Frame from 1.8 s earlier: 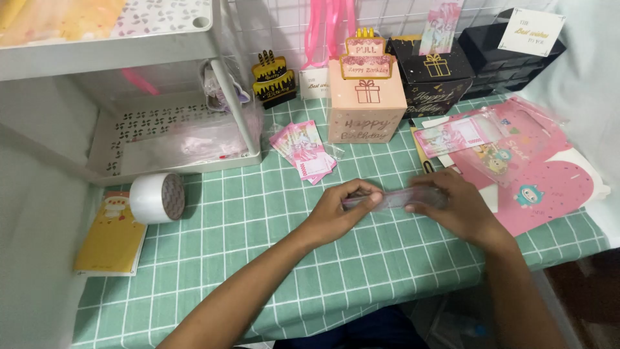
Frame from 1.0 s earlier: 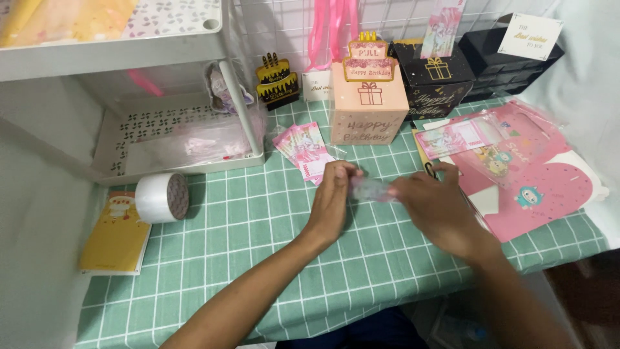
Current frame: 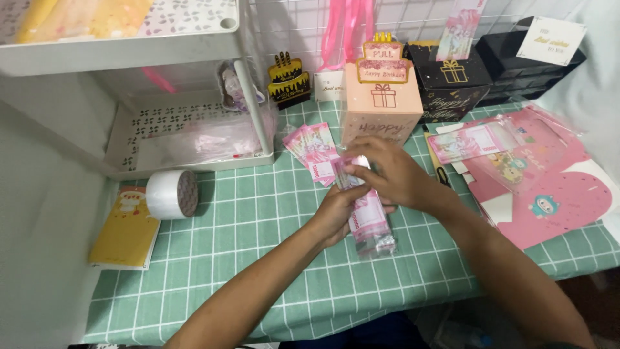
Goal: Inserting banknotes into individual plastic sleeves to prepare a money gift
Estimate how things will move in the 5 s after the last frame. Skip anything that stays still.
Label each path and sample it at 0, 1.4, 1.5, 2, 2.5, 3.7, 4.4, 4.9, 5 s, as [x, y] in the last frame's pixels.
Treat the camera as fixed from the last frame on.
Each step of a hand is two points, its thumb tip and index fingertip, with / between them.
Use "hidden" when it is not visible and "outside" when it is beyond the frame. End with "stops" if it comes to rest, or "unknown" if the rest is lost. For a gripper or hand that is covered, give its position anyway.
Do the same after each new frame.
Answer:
stack of pink banknotes in clear plastic sleeves: [364, 207] [353, 179] [353, 180] [353, 177] [348, 179] [353, 175] [351, 174] [351, 180] [351, 180]
left hand: [374, 186]/[381, 179] [355, 160]/[352, 156] [357, 162]/[351, 157] [342, 150]/[351, 154] [353, 155]/[345, 154] [342, 159]/[340, 157] [334, 150]/[339, 151] [345, 161]/[338, 156] [344, 162]/[337, 157]
right hand: [347, 170]/[341, 157] [358, 153]/[358, 144] [355, 155]/[354, 147] [379, 135]/[375, 138] [354, 158]/[349, 153] [362, 149]/[361, 149] [363, 147]/[361, 147] [349, 167]/[351, 154] [347, 168]/[348, 156]

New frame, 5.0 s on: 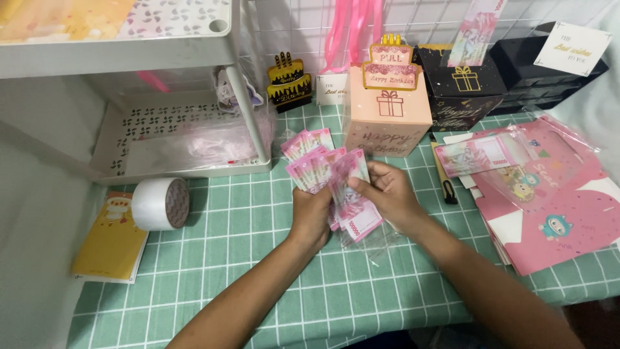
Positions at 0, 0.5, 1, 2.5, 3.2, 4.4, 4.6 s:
stack of pink banknotes in clear plastic sleeves: [349, 196] [352, 189] [350, 197] [351, 188] [352, 194] [355, 184] [354, 193]
left hand: [342, 176]/[335, 169] [326, 159]/[335, 161] [344, 173]/[336, 166] [323, 165]/[325, 169] [344, 168]/[335, 166] [312, 159]/[326, 161] [347, 163]/[343, 164]
right hand: [345, 184]/[347, 171] [365, 164]/[363, 153] [345, 185]/[346, 172] [361, 165]/[362, 159] [347, 179]/[350, 174] [359, 164]/[362, 153] [354, 175]/[356, 160]

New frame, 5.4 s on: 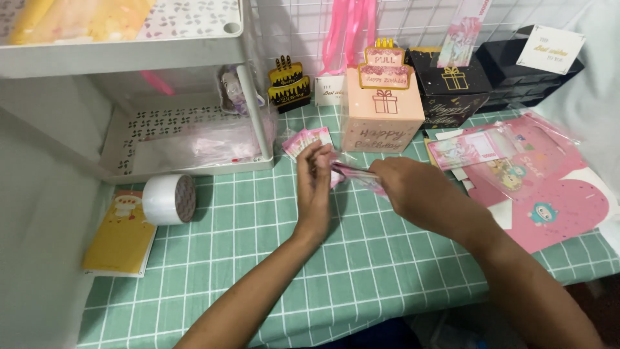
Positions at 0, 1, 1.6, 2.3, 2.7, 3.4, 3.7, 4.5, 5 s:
stack of pink banknotes in clear plastic sleeves: [362, 178] [388, 200] [391, 203] [386, 189] [385, 191] [383, 190] [329, 199] [245, 227] [239, 227]
stack of loose pink banknotes: [308, 144] [308, 144] [308, 144] [308, 144] [308, 144] [308, 144] [308, 144] [308, 144] [301, 157]
left hand: [324, 159]/[323, 144] [369, 181]/[372, 176] [366, 187]/[376, 180] [364, 185]/[361, 167] [367, 186]/[354, 153] [364, 182]/[346, 161] [307, 190]/[305, 173] [220, 218]/[224, 213] [272, 186]/[273, 188]
right hand: [380, 180]/[372, 172] [372, 200]/[382, 200] [373, 215]/[382, 203] [383, 197]/[383, 195] [388, 183]/[377, 194] [394, 169]/[385, 170] [346, 183]/[339, 179] [261, 213]/[259, 212] [299, 173]/[315, 147]

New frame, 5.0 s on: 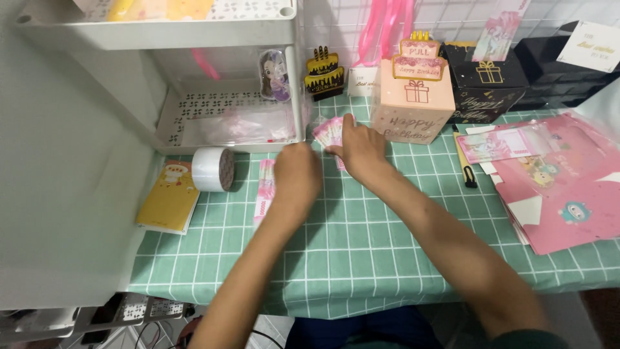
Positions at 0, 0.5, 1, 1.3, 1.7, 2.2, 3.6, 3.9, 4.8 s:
stack of loose pink banknotes: [334, 136] [342, 123] [344, 124] [344, 119] [359, 123] [407, 151] [378, 153] [379, 148] [382, 142]
left hand: [306, 160]/[306, 163] [329, 128]/[327, 127] [332, 116]/[329, 120] [329, 123]/[329, 119] [327, 139]/[323, 121] [430, 150]/[405, 124] [393, 140]/[393, 145] [393, 136]/[393, 139] [385, 145]/[377, 139]
right hand: [331, 151]/[348, 128] [350, 136]/[349, 125] [352, 137]/[349, 120] [353, 142]/[351, 114] [351, 139]/[361, 122] [397, 166]/[397, 141] [381, 165]/[394, 145] [380, 155]/[394, 143] [386, 146]/[391, 141]

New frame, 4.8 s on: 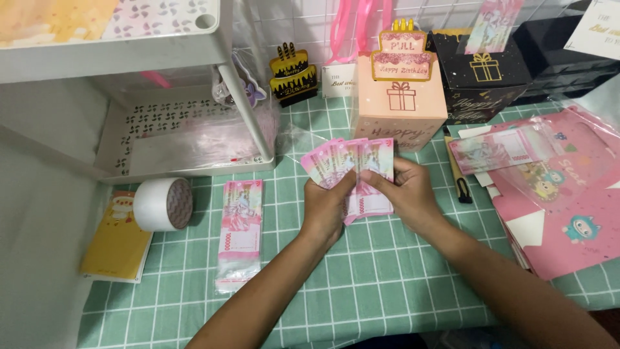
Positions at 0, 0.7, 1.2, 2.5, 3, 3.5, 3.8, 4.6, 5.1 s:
stack of loose pink banknotes: [353, 177] [364, 172] [350, 177] [354, 179] [355, 176] [351, 180] [355, 175] [353, 179] [363, 173]
left hand: [359, 171]/[351, 162] [346, 163]/[350, 163] [356, 168]/[345, 162] [356, 170]/[348, 160] [349, 160]/[345, 157] [357, 170]/[346, 158] [347, 161]/[344, 160] [356, 166]/[349, 161] [346, 163]/[346, 157]
right hand: [360, 176]/[366, 169] [382, 152]/[390, 153] [357, 179]/[363, 168] [362, 177]/[366, 170] [371, 165]/[377, 153] [360, 180]/[362, 170] [368, 165]/[372, 155] [361, 177]/[365, 164] [382, 157]/[387, 144]

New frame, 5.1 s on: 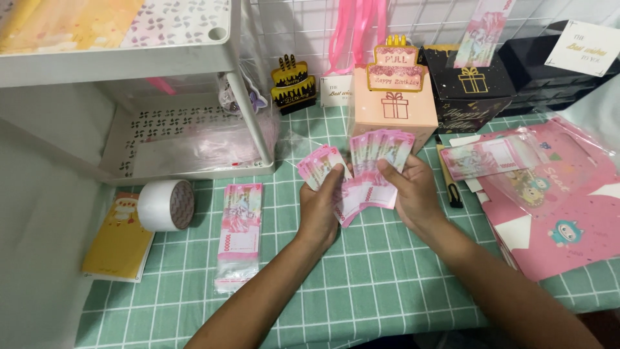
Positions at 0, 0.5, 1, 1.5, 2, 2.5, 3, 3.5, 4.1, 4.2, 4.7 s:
left hand: [342, 167]/[342, 162] [352, 169]/[346, 166] [337, 164]/[343, 162] [349, 168]/[342, 164] [356, 171]/[346, 166] [335, 160]/[341, 162] [346, 167]/[340, 162] [350, 174]/[343, 167] [346, 170]/[343, 166] [349, 169]/[345, 166] [347, 165]/[346, 166]
right hand: [376, 162]/[381, 150] [353, 184]/[358, 175] [376, 159]/[378, 154] [355, 182]/[362, 172] [353, 183]/[357, 180] [368, 162]/[370, 160] [354, 181]/[363, 172] [354, 180]/[358, 180] [358, 178]/[366, 169] [353, 184]/[362, 176] [356, 181]/[359, 178]

